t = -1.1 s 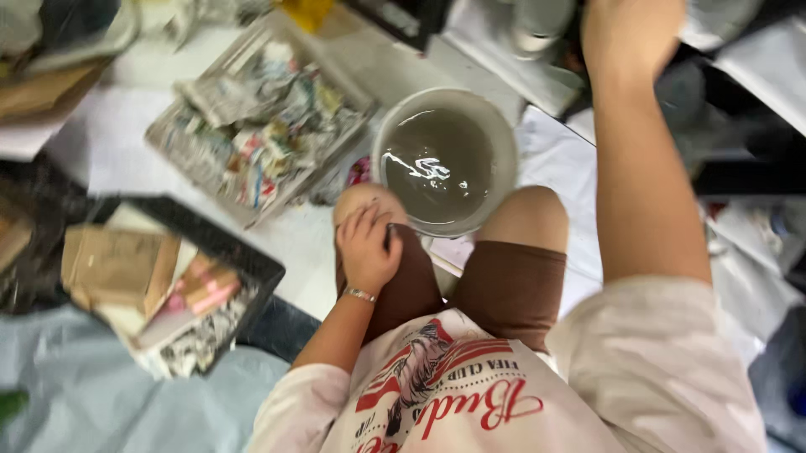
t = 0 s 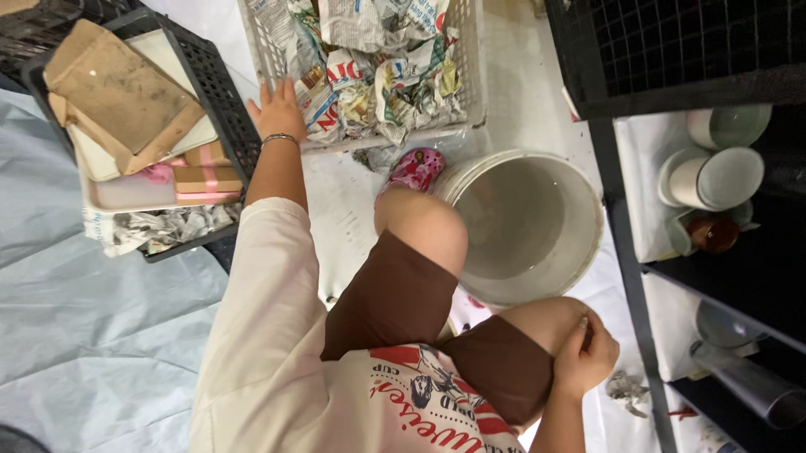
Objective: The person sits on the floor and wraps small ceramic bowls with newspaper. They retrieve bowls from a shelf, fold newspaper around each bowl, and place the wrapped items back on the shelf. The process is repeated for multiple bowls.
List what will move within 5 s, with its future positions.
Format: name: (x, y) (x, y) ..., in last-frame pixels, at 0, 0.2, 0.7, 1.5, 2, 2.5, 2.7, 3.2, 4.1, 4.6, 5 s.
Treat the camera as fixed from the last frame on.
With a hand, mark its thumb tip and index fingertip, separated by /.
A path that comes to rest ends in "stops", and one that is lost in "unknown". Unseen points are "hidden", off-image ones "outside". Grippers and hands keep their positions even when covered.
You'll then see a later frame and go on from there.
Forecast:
crumpled newspaper sheet with red and blue print: (320, 101) (320, 101) (309, 52) (514, 325) (546, 312) (558, 304) (561, 301) (601, 333) (618, 348) (594, 369) (566, 357)
left hand: (295, 112)/(287, 74) (299, 121)/(290, 81) (275, 55)/(271, 61) (458, 376)/(481, 371) (527, 430)/(555, 359) (478, 318)/(485, 305) (490, 343)/(501, 316) (485, 376)/(494, 367) (472, 267)/(489, 257) (552, 444)/(627, 424) (551, 397)/(558, 382)
right hand: (582, 324)/(586, 313) (582, 325)/(580, 312) (583, 323)/(584, 312) (574, 361)/(549, 317) (564, 380)/(552, 349) (630, 410)/(631, 374) (627, 415)/(632, 384) (687, 448)/(700, 409) outside/(687, 442) outside (648, 443)/(636, 425)

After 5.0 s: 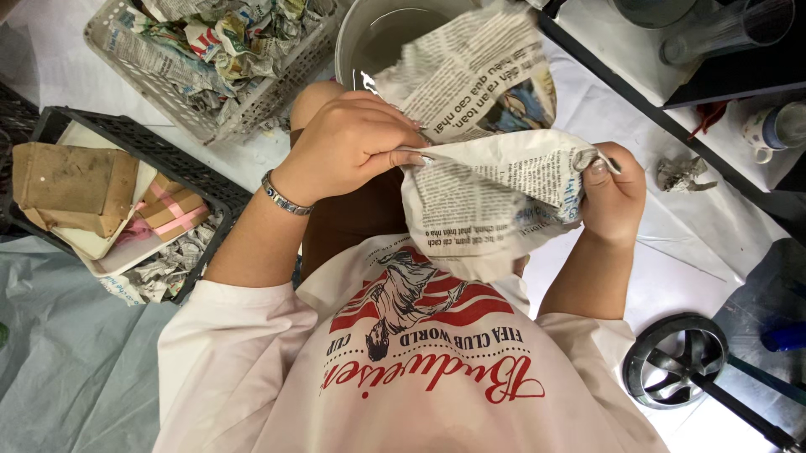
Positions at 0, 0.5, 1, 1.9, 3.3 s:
crumpled newspaper sheet with red and blue print: (485, 151) (468, 118) (440, 122) (486, 80) (437, 65)
left hand: (416, 160)/(418, 146) (413, 151)/(413, 142) (445, 209)/(443, 199) (353, 175)/(358, 172) (245, 65)/(200, 43)
right hand: (596, 167)/(584, 162) (555, 168)/(549, 165) (518, 181)/(543, 118) (582, 126)/(583, 114) (524, 160)/(522, 148)

